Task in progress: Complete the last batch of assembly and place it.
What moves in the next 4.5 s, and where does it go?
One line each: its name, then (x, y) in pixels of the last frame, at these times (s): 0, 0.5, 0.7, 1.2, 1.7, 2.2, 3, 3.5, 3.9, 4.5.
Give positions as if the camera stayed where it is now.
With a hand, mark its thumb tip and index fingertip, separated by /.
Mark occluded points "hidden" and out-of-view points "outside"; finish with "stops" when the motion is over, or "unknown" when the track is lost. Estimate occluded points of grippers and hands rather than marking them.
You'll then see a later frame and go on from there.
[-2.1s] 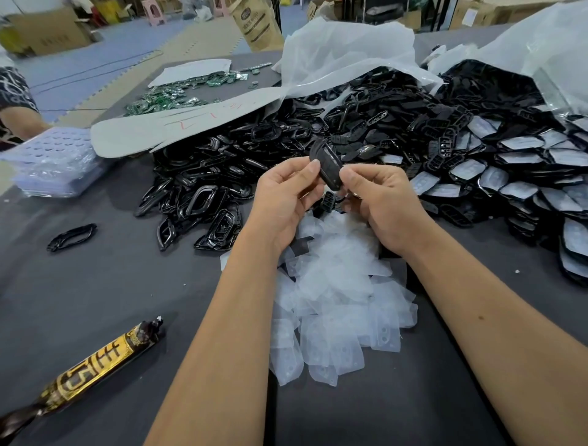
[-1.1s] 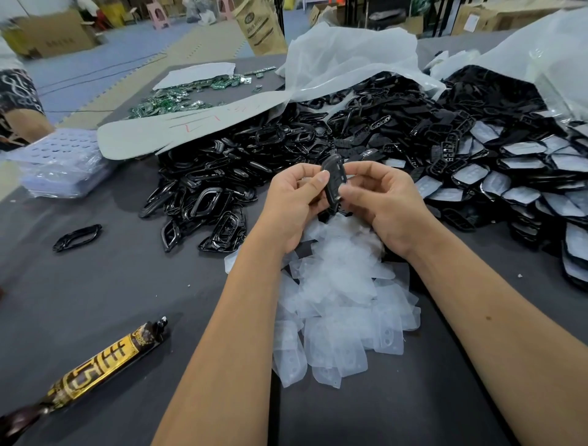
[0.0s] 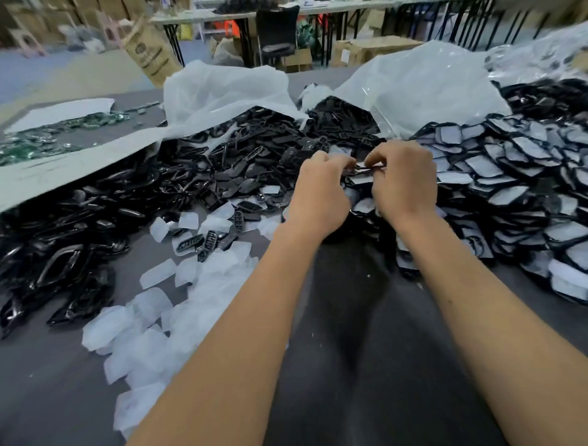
black key fob frame: (92, 289) (92, 289) (92, 289) (92, 289) hidden hidden (128, 221) (172, 225) (175, 222) (182, 226)
black button insert: hidden hidden hidden hidden hidden hidden (215, 213) (204, 220) (206, 220) (200, 223)
left hand: (332, 193)/(348, 165) (323, 191)/(329, 184) (301, 195)/(294, 188) (260, 199)/(255, 180) (103, 264)/(94, 258) (119, 253)/(114, 247) (150, 217)/(140, 208) (151, 200)/(179, 220) (161, 208)/(169, 218) (176, 212)/(174, 218)
right hand: (384, 168)/(366, 159) (346, 169)/(330, 165) (314, 179)/(304, 182) (284, 181)/(282, 179) (154, 253)/(166, 250) (151, 255)/(176, 255) (216, 227)/(210, 207) (205, 233)/(208, 211) (207, 232)/(200, 210) (208, 224)/(215, 221)

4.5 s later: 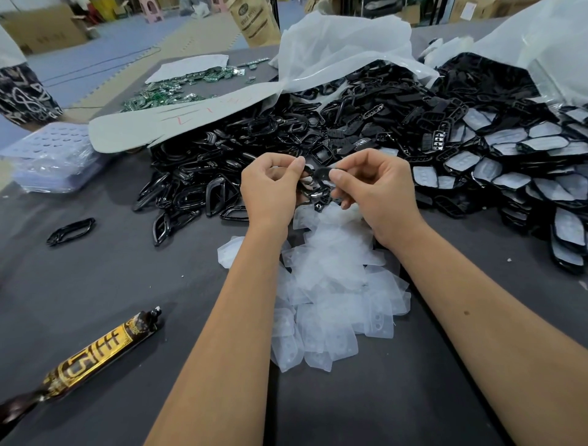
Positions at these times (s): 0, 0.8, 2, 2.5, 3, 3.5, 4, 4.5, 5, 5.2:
black key fob frame: (306, 175) (311, 169) (328, 170) (320, 170) (289, 162) (304, 166) (305, 167) (307, 165) (315, 167) (313, 167)
black button insert: (323, 174) (333, 171) (333, 170) (325, 170) (293, 162) (307, 165) (308, 166) (309, 165) hidden hidden
translucent silicone pad: hidden hidden hidden hidden (304, 219) (335, 182) (332, 187) (332, 173) (337, 172) (333, 175)
left hand: (301, 161)/(299, 166) (304, 177)/(307, 162) (319, 175)/(322, 163) (316, 180)/(319, 167) (284, 171)/(284, 160) (299, 173)/(299, 161) (299, 174)/(299, 163) (303, 173)/(302, 163) (311, 179)/(315, 164) (311, 179)/(313, 164)
right hand: (332, 175)/(338, 174) (346, 171)/(344, 166) (347, 162)/(343, 168) (336, 172)/(347, 178) (290, 223)/(302, 202) (330, 173)/(334, 176) (338, 171)/(341, 178) (342, 170)/(335, 173) (343, 172)/(342, 158) (336, 176)/(339, 164)

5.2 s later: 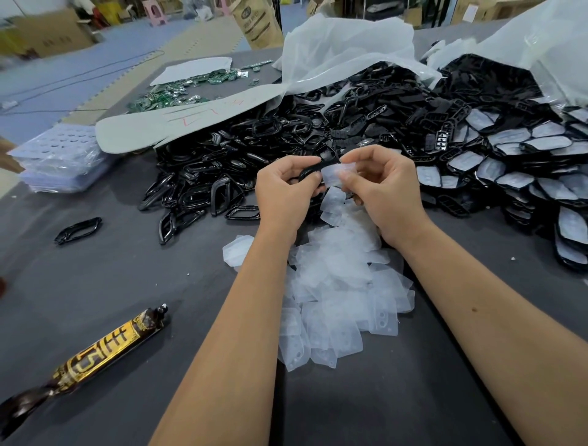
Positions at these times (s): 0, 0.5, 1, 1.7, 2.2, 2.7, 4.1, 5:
black key fob frame: (317, 167) (316, 176) (323, 179) (335, 176) (337, 175) (335, 176) (341, 174) (334, 178)
left hand: (315, 179)/(317, 164) (318, 179)/(323, 167) (315, 169)/(333, 164) (332, 180)/(333, 166) (332, 181)/(335, 169) (330, 179)/(334, 168) (333, 172)/(335, 168) (329, 180)/(330, 171)
right hand: (340, 175)/(343, 164) (346, 172)/(348, 167) (346, 165)/(349, 168) (347, 164)/(357, 177) (349, 162)/(358, 175) (342, 166)/(360, 174) (353, 165)/(348, 169) (349, 170)/(341, 178)

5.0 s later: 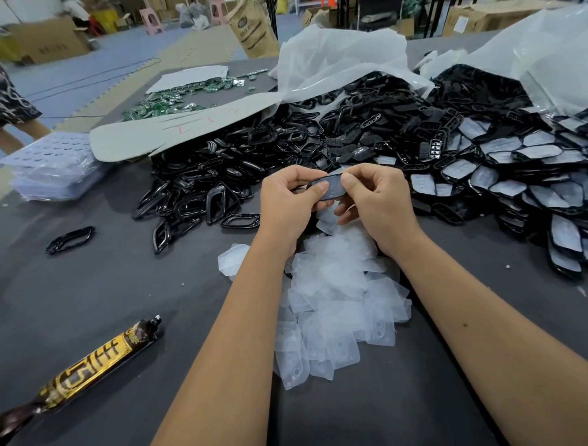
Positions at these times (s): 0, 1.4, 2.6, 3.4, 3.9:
black key fob frame: (330, 186) (324, 168) (335, 184) (542, 148) hidden
black button insert: hidden (326, 169) (336, 186) hidden hidden
left hand: (325, 188)/(325, 179) (312, 176)/(317, 173) (323, 181)/(333, 181) (502, 168)/(524, 148) (373, 171)/(385, 165)
right hand: (344, 178)/(336, 186) (336, 181)/(328, 186) (346, 192)/(345, 166) (579, 143)/(543, 141) (423, 163)/(407, 159)

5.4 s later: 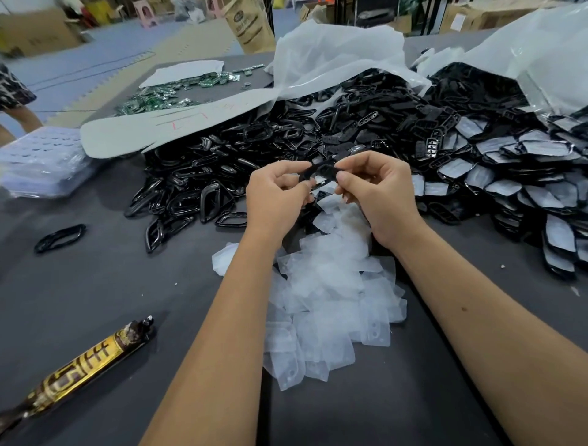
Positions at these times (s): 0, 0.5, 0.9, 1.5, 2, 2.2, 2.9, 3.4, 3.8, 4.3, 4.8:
black key fob frame: (312, 174) (321, 181) (327, 178) (327, 176) (331, 176) (332, 176) (329, 174) (326, 172) (328, 169) (322, 174) (313, 165)
black button insert: (328, 172) (327, 183) (328, 180) (327, 179) (331, 179) (332, 178) (331, 174) (331, 173) (335, 172) (344, 170) (335, 164)
left hand: (309, 184)/(311, 170) (313, 186)/(315, 177) (317, 186)/(317, 177) (318, 182)/(316, 175) (322, 183)/(319, 177) (321, 176)/(322, 174) (321, 184)/(316, 178) (319, 180)/(312, 174) (321, 178)/(315, 175) (316, 169)/(320, 169) (301, 161)/(305, 163)
right hand: (339, 180)/(338, 173) (336, 182)/(331, 177) (333, 180)/(339, 175) (332, 179)/(335, 178) (336, 176)/(337, 170) (337, 175)/(338, 164) (331, 184)/(339, 172) (338, 185)/(332, 161) (337, 182)/(333, 156) (345, 170)/(341, 146) (334, 181)/(342, 162)

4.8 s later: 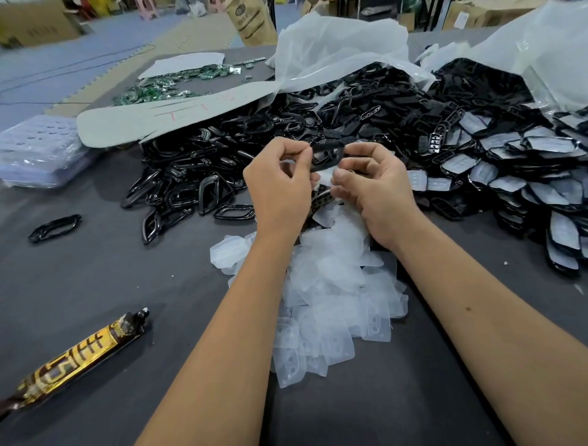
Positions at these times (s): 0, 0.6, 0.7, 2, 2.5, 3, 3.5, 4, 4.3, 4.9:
black key fob frame: (314, 157) (301, 166) (314, 164) (330, 167) (299, 166) (309, 172) stops
black button insert: (337, 157) (339, 179) (323, 169) (331, 167) (303, 165) (312, 172) (311, 171) hidden hidden hidden
translucent silicone pad: hidden hidden hidden hidden (332, 185) (339, 166) (338, 166) (326, 174) (330, 172) (329, 170)
left hand: (302, 153)/(307, 154) (294, 170)/(295, 155) (301, 172)/(306, 157) (321, 179)/(316, 168) (291, 175)/(297, 159) (307, 180)/(315, 163) (305, 182)/(313, 162) (300, 180)/(308, 160) (306, 182)/(313, 163) (308, 181)/(314, 162)
right hand: (336, 174)/(345, 155) (323, 181)/(327, 175) (335, 173)/(332, 163) (333, 168)/(349, 166) (329, 193)/(333, 193) (343, 173)/(345, 150) (339, 175)/(342, 158) (338, 169)/(341, 172) (342, 175)/(343, 160) (339, 180)/(343, 157)

